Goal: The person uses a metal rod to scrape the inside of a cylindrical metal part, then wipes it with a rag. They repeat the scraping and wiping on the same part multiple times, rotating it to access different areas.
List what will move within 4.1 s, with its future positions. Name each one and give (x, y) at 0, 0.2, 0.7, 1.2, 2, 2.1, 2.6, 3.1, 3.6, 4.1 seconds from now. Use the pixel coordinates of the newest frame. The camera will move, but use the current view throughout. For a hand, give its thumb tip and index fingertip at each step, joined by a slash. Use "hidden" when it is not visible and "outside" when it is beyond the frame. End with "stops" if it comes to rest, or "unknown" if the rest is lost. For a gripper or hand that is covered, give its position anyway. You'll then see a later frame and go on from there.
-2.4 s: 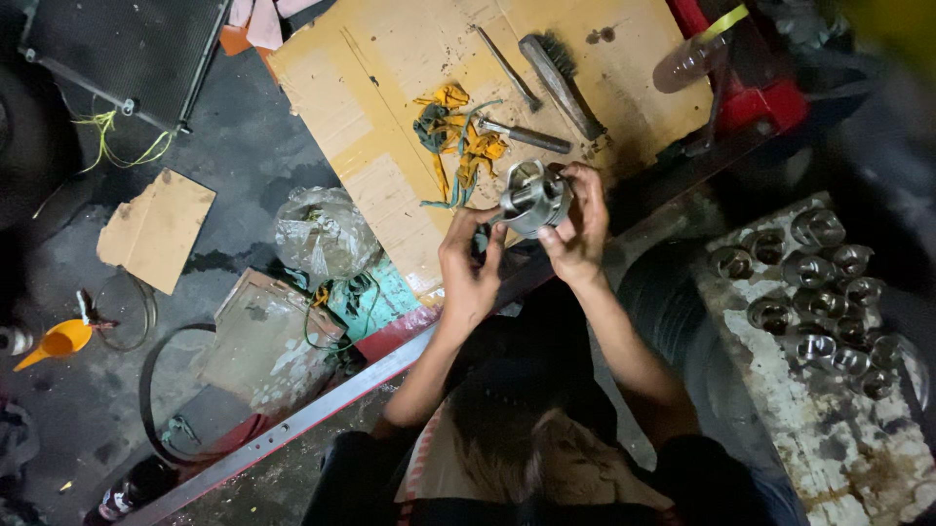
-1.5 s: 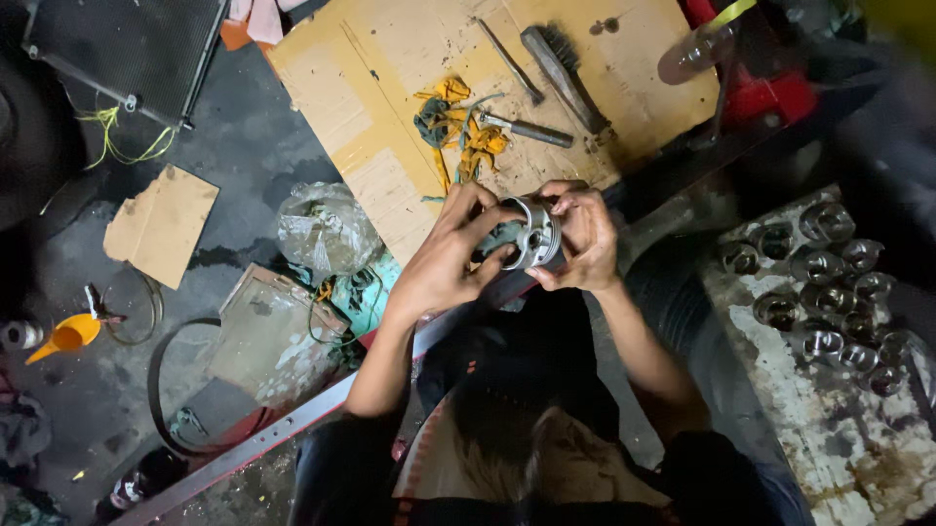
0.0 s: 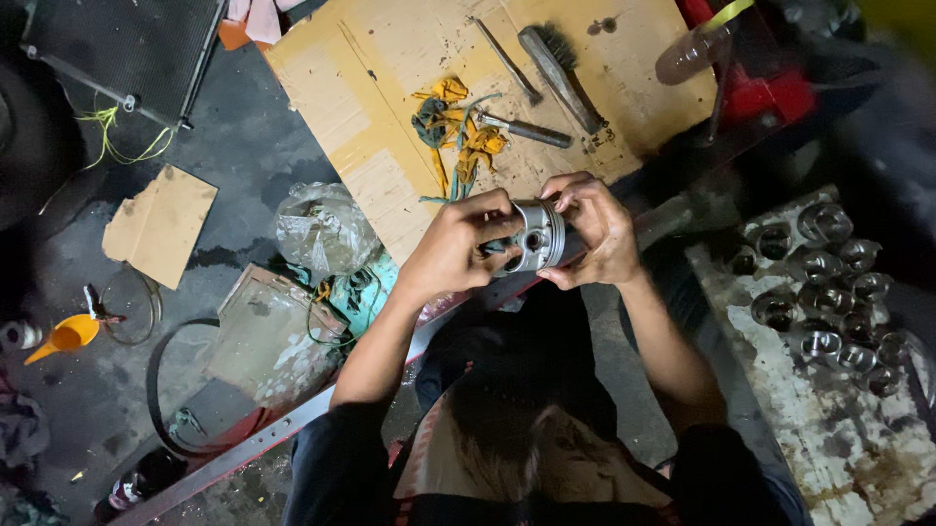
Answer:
metal piston: (531, 237) (529, 238) (535, 243) (537, 241) (533, 234) (531, 236) (535, 217) (534, 206) (532, 226) (544, 222)
dark green rag: (494, 247) (490, 250) (499, 259) (501, 262) (492, 255) (489, 254) (484, 248) (485, 229) (482, 232) (458, 231)
left hand: (512, 260)/(520, 226) (507, 264)/(520, 225) (512, 269)/(518, 233) (517, 267)/(521, 237) (511, 257)/(511, 225) (509, 261)/(511, 226) (504, 240)/(504, 195) (508, 228)/(477, 165) (514, 240)/(476, 176) (477, 211)/(485, 186)
right hand: (545, 276)/(562, 201) (545, 277)/(557, 195) (556, 281)/(560, 198) (558, 284)/(571, 198) (549, 275)/(568, 196) (547, 276)/(566, 196) (551, 253)/(567, 175) (583, 212)/(527, 178) (571, 246)/(542, 175) (606, 199)/(525, 188)

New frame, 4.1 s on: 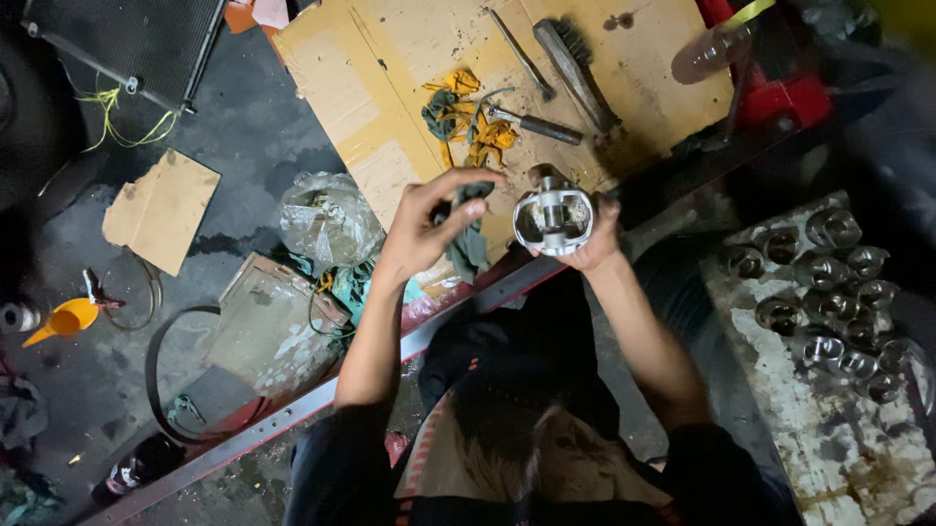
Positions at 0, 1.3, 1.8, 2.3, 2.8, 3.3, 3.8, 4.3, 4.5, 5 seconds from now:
metal piston: (553, 219) (557, 210) (553, 207) (578, 171) (578, 127) (580, 128) (559, 150) (516, 151) (485, 156) (468, 146)
dark green rag: (467, 226) (493, 198) (502, 199) (478, 161) (485, 159) (492, 157) (498, 155) hidden hidden hidden
short steel piston pin: (550, 202) (527, 174) (518, 175) (493, 122) (514, 103) (532, 86) stops
left hand: (487, 207)/(495, 182) (510, 191)/(521, 169) (530, 184)/(510, 194) (484, 109)/(467, 138) (543, 93)/(519, 83) (524, 108)/(503, 94) (481, 120)/(481, 116) (516, 176)/(477, 106) (514, 179)/(472, 115) (499, 164)/(458, 107)
right hand: (616, 198)/(534, 184) (560, 152)/(511, 179) (557, 148)/(501, 179) (598, 107)/(535, 125) (621, 85)/(573, 84) (624, 86)/(572, 87) (601, 107)/(554, 103) (551, 132)/(492, 119) (505, 148)/(489, 113) (522, 121)/(510, 103)

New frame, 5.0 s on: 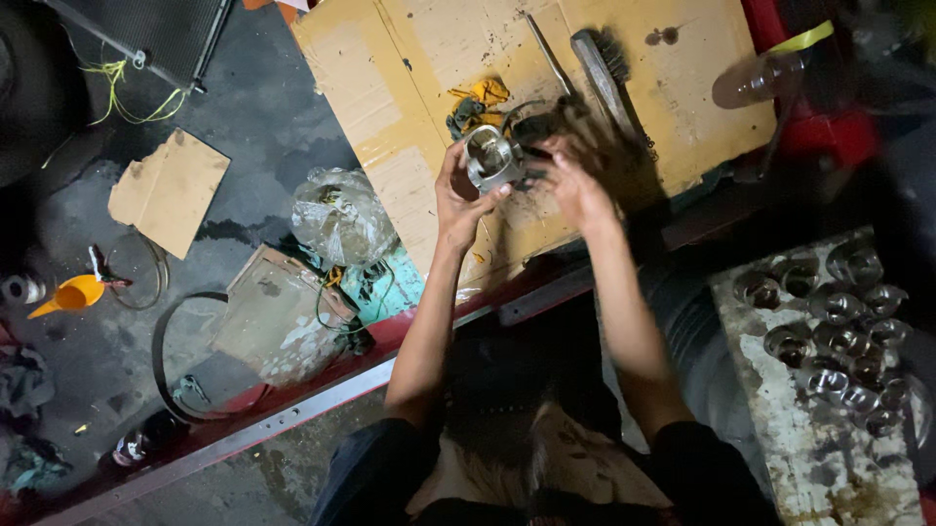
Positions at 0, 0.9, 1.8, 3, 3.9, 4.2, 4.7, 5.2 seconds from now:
metal piston: (491, 159) (494, 130) (495, 175) (486, 188) (497, 189) stops
thin metal scraping rod: (553, 60) (544, 56) (656, 175) (595, 204) (624, 175) (613, 187) (620, 197) (614, 214)
left hand: (521, 180)/(483, 117) (531, 162)/(486, 83) (436, 160)/(499, 144) (444, 182)/(483, 146) stops
right hand: (550, 138)/(538, 115) (564, 59)/(556, 59) (604, 170)/(602, 150) (538, 186)/(529, 170) (545, 170)/(545, 160) (535, 175)/(542, 165) (540, 177)/(545, 165) (542, 181)/(542, 168)

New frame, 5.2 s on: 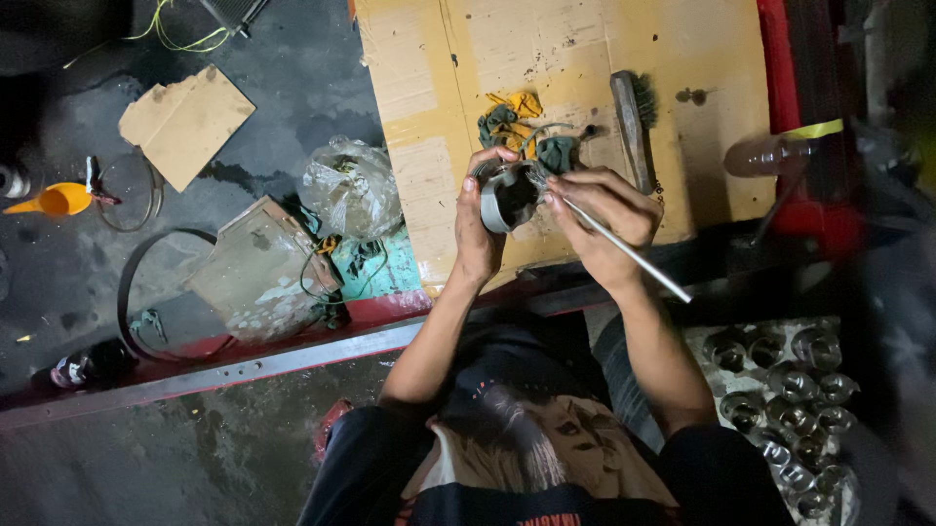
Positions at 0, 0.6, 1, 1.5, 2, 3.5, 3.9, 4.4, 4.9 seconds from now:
metal piston: (507, 196) (511, 198) (508, 198) (509, 199) (501, 197) (509, 175) (507, 175) (507, 189) (512, 194)
thin metal scraping rod: (614, 241) (602, 250) (595, 254) (592, 255) (612, 215) (596, 227) (609, 215) (571, 237) (576, 265)
left hand: (465, 178)/(506, 156) (474, 185)/(513, 158) (469, 183)/(510, 159) (474, 187)/(511, 158) (466, 189)/(507, 157) (472, 169)/(515, 133) (473, 177)/(509, 118) (480, 141)/(529, 125) (489, 153)/(526, 160)
right hand: (554, 196)/(557, 183) (542, 205)/(539, 189) (539, 204)/(534, 191) (546, 205)/(536, 186) (531, 192)/(529, 184) (533, 182)/(534, 178) (539, 178)/(542, 174) (525, 192)/(520, 184) (525, 223)/(520, 214)

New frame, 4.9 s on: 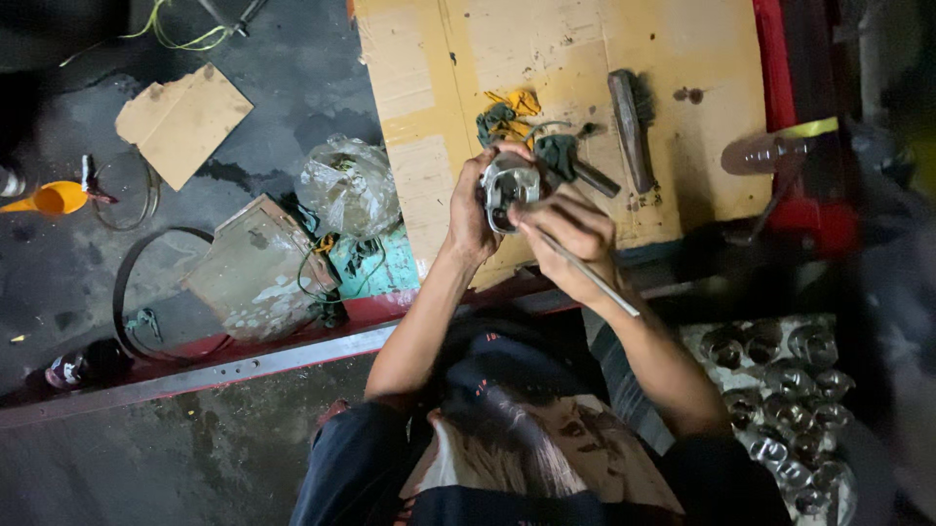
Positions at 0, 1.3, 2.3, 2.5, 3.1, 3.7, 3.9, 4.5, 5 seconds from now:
metal piston: (510, 191) (493, 180) (502, 150) (501, 148) (511, 140) (531, 122) (532, 125) (473, 150) (509, 150)
thin metal scraping rod: (575, 262) (544, 269) (567, 235) (584, 213) (607, 182) (595, 195) (592, 207) (683, 207) (574, 244)
left hand: (488, 150)/(524, 157) (452, 156)/(496, 144) (462, 123)/(509, 115) (471, 114)/(515, 114) (486, 109)/(533, 106) (513, 93)/(543, 90) (504, 95)/(539, 91) (435, 102)/(478, 108) (463, 126)/(513, 112)
right hand: (524, 219)/(518, 211) (506, 209)/(510, 211) (517, 182)/(517, 181) (508, 186)/(509, 183) (526, 172)/(536, 177) (528, 155)/(531, 160) (542, 152)/(534, 163) (598, 172)/(604, 165) (526, 185)/(529, 178)

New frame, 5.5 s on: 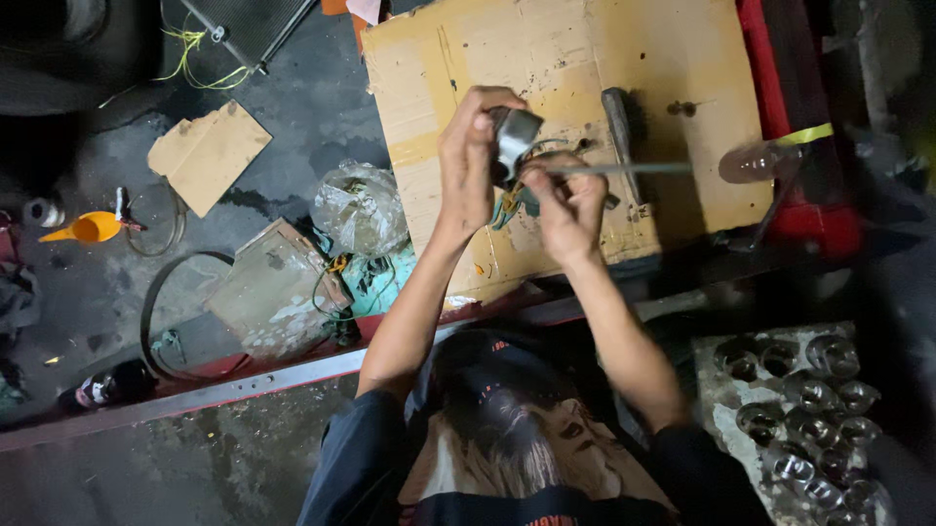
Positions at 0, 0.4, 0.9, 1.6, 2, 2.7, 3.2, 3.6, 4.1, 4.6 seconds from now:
metal piston: (513, 143) (538, 124) (515, 123) (528, 118) (518, 135) (508, 140) (484, 169) (487, 166) (493, 166) (486, 162)
thin metal scraping rod: (605, 168) (604, 146) (607, 163) (578, 211) (586, 205) (615, 163) (692, 198) (655, 236) (576, 229) (557, 229)
left hand: (479, 115)/(518, 109) (514, 96)/(538, 90) (480, 85)/(520, 88) (497, 96)/(514, 82) (489, 106)/(512, 106) (481, 109)/(515, 113) (451, 122)/(494, 132) (455, 119)/(501, 128) (448, 132)/(495, 124) (442, 139)/(484, 127)
right hand: (527, 174)/(526, 173) (551, 155)/(554, 139) (550, 159)/(552, 152) (548, 155)/(549, 150) (530, 174)/(532, 164) (531, 185)/(530, 184) (614, 186)/(615, 180) (582, 210)/(584, 192) (514, 186)/(512, 171) (509, 195)/(508, 182)

